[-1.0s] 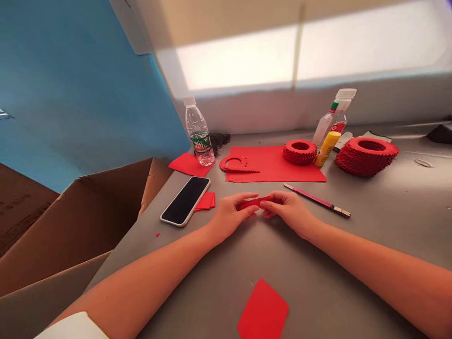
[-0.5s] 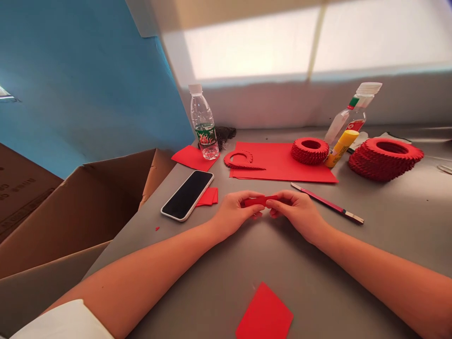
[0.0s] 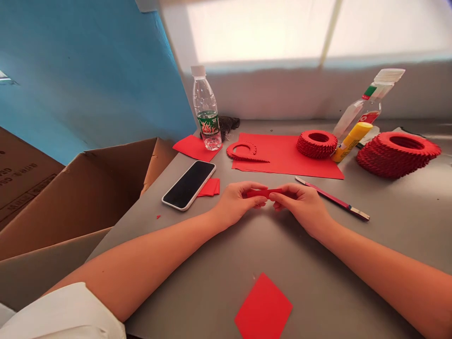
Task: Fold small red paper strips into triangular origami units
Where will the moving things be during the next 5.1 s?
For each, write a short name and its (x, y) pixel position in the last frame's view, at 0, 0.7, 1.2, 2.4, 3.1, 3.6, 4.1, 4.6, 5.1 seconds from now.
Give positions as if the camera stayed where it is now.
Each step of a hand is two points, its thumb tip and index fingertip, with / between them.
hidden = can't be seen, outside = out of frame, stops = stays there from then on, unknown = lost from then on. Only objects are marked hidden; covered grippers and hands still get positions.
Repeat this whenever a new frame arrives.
left hand: (268, 201)/(268, 189) (267, 199)/(267, 190) (268, 199)/(267, 191) (265, 196)/(265, 182) (265, 193)/(263, 180) (265, 192)/(262, 185) (265, 193)/(260, 174) (256, 191)/(259, 172) (261, 203)/(270, 179)
right hand: (271, 194)/(271, 197) (271, 193)/(270, 197) (271, 195)/(270, 197) (270, 196)/(273, 190) (273, 193)/(274, 185) (272, 193)/(270, 183) (273, 193)/(274, 186) (268, 208)/(255, 194) (269, 199)/(263, 201)

